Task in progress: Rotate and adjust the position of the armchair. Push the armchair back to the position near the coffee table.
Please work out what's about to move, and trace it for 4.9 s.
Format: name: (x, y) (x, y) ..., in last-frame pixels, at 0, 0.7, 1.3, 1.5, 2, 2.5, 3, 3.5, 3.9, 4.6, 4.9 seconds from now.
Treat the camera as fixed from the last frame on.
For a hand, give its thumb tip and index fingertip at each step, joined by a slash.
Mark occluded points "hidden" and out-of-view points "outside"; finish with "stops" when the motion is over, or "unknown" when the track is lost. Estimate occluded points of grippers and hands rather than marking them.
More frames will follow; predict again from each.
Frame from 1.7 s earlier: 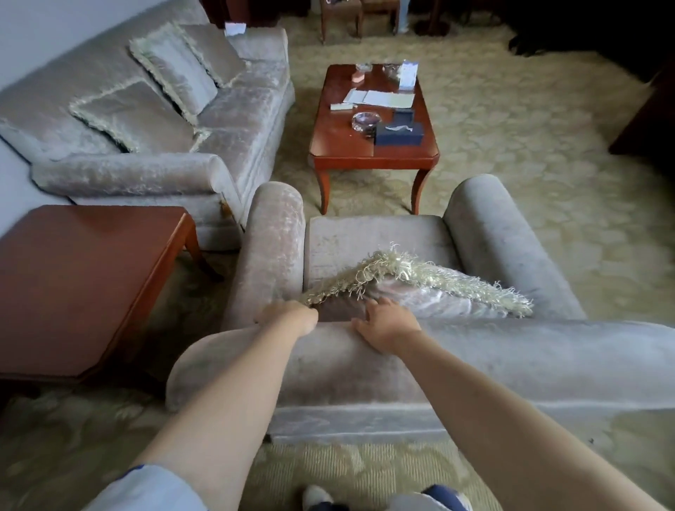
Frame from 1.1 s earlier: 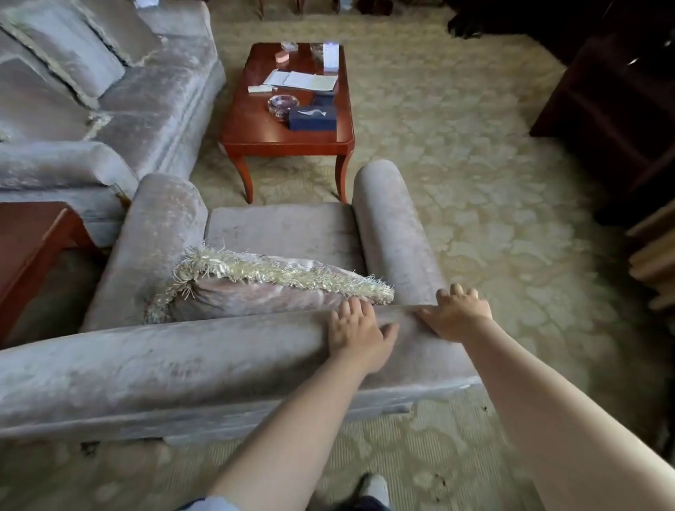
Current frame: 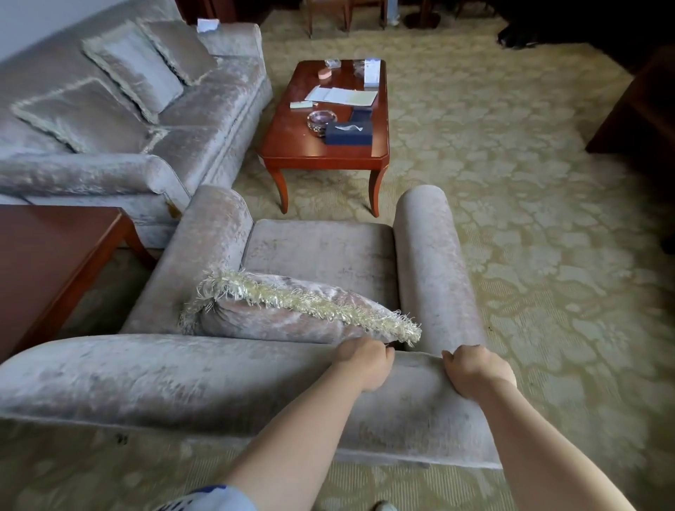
grey velvet armchair: (295, 337) (326, 337) (325, 331) (324, 337) (320, 339) stops
left hand: (384, 346)/(373, 355) (83, 349)/(61, 341) (28, 353)/(19, 364) (9, 376)/(7, 385) (21, 355)/(14, 364) outside (45, 274)/(55, 260) (120, 251)/(134, 243) (133, 199)/(149, 192) (201, 164)/(211, 161) (223, 155)/(236, 154)
right hand: (450, 347)/(459, 361) (123, 399)/(170, 347) (72, 373)/(139, 351) (69, 392)/(138, 363) (69, 366)/(138, 344) (45, 326)/(91, 326) (95, 317)/(120, 327) (110, 324)/(130, 328) (131, 304)/(144, 312) (189, 230)/(200, 239) (202, 210)/(211, 225)

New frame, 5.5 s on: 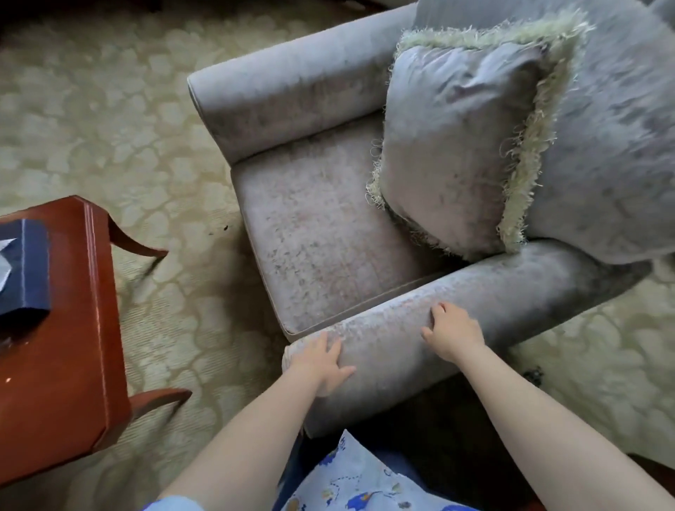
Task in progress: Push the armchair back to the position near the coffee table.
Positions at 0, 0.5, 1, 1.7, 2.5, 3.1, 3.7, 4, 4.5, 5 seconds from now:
grey velvet armchair: (401, 221) (384, 225) (376, 229) (369, 219) (374, 222) (380, 224) (370, 227) (364, 236) stops
left hand: (352, 362)/(335, 333) (374, 338)/(340, 325) (396, 301)/(376, 306) (403, 297)/(380, 308) (368, 312)/(347, 322) (349, 332)/(341, 342) (501, 271)/(468, 273) (501, 265)/(470, 273) (503, 263)/(470, 274) (500, 277)/(474, 285)
right hand: (423, 324)/(434, 313) (489, 308)/(492, 294) (478, 265)/(486, 259) (451, 270)/(466, 268) (380, 308)/(387, 309) (385, 317)/(397, 313) (509, 254)/(510, 254) (506, 252)/(512, 251) (494, 254)/(501, 250) (500, 263)/(512, 266)

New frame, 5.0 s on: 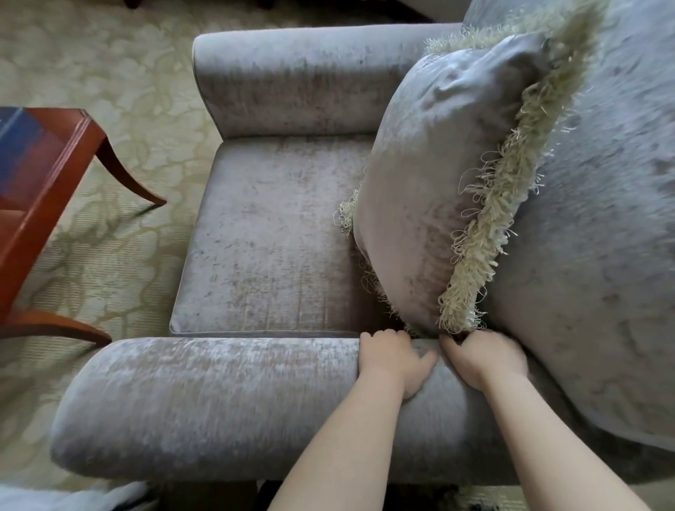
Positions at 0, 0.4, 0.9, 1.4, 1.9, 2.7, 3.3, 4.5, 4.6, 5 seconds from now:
grey velvet armchair: (348, 258) (349, 261) (343, 268) (316, 261) (295, 274) (340, 266) (352, 273) (349, 293) (347, 291) (343, 282)
left hand: (429, 347)/(399, 345) (433, 345)/(390, 344) (419, 356)/(386, 355) (207, 337)/(189, 341) (185, 344)/(170, 352) (373, 354)/(350, 351) (444, 353)/(421, 361) (438, 368)/(413, 370) (435, 370)/(412, 371) (420, 375)/(399, 371)
right hand: (442, 330)/(465, 343) (441, 330)/(461, 342) (438, 346)/(463, 356) (253, 333)/(273, 337) (202, 345)/(241, 357) (419, 365)/(426, 364) (456, 346)/(455, 350) (451, 360)/(461, 364) (453, 364)/(466, 367) (450, 367)/(462, 369)

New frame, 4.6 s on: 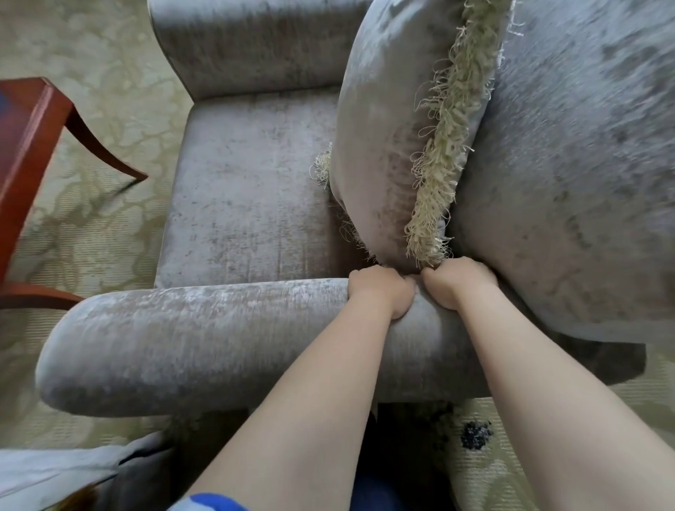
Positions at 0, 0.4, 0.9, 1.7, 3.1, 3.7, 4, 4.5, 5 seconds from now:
grey velvet armchair: (322, 211) (316, 202) (282, 201) (251, 218) (324, 204) (320, 218) (322, 214) (320, 223) (317, 217)
left hand: (409, 272)/(391, 282) (395, 277)/(378, 282) (199, 278)/(186, 288) (138, 294)/(126, 303) (417, 278)/(397, 291) (405, 287)/(391, 296) (406, 287)/(388, 291) (405, 288)/(390, 300) (397, 297)/(381, 300)
right hand: (426, 265)/(441, 271) (423, 268)/(437, 274) (244, 270)/(253, 272) (174, 286)/(203, 297) (429, 273)/(428, 279) (423, 282)/(434, 288) (424, 280)/(435, 288) (423, 281)/(435, 288) (419, 292)/(433, 300)

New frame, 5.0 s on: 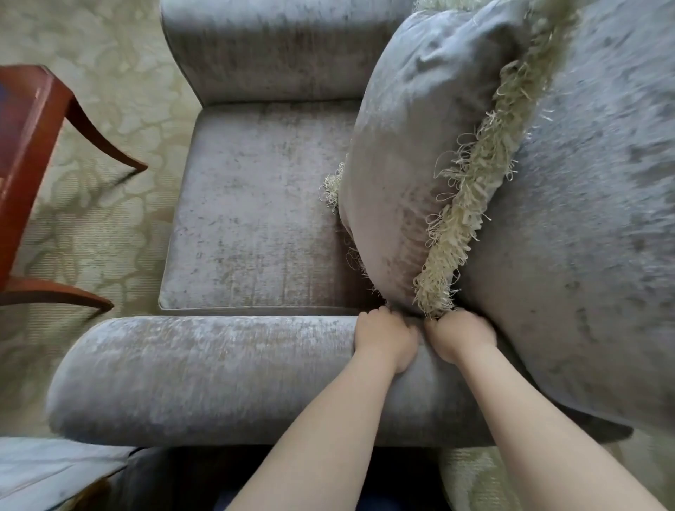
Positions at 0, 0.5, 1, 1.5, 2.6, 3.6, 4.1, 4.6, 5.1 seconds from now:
grey velvet armchair: (332, 237) (331, 230) (322, 233) (323, 242) (336, 239) (373, 225) stops
left hand: (407, 318)/(390, 317) (207, 304)/(189, 306) (137, 315)/(112, 329) (126, 337)/(112, 339) (424, 321)/(403, 326) (355, 247)/(312, 192) outside outside (605, 19)/(521, 21)
right hand: (428, 313)/(439, 319) (246, 307)/(253, 306) (155, 314)/(181, 325) (163, 326)/(188, 335) (442, 319)/(449, 324) (422, 304)/(426, 296) outside outside (650, 13)/outside

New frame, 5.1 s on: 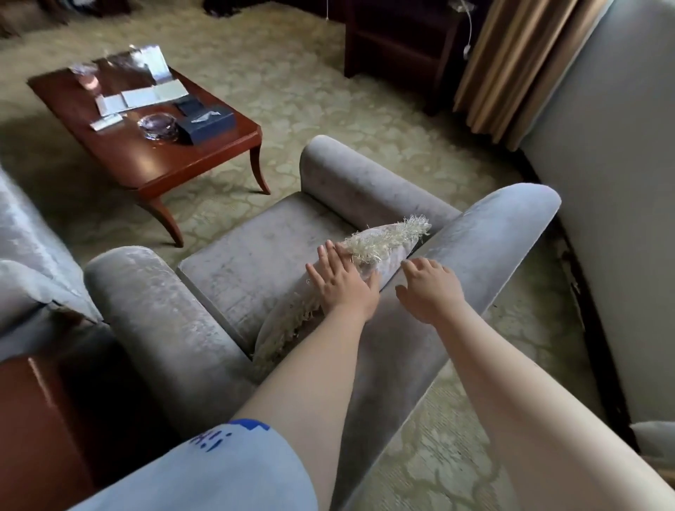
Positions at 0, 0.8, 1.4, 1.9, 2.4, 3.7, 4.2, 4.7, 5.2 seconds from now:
grey velvet armchair: (301, 306) (301, 306) (301, 306) (301, 306) (301, 306) (331, 288) (331, 287) (327, 294) (323, 304)
left hand: (372, 267)/(333, 242) (422, 216)/(386, 214) (457, 172)/(432, 184) (413, 154)/(395, 170) (390, 144)/(385, 164) (331, 182)/(341, 198) (336, 182)/(352, 184) (384, 209)/(391, 222) (404, 232)/(412, 246)
right hand: (397, 280)/(404, 263) (470, 208)/(462, 196) (492, 144)/(476, 137) (425, 121)/(410, 119) (379, 112)/(361, 113) (321, 172)/(319, 177) (323, 172)/(322, 177) (342, 184)/(334, 186) (395, 211)/(382, 217)

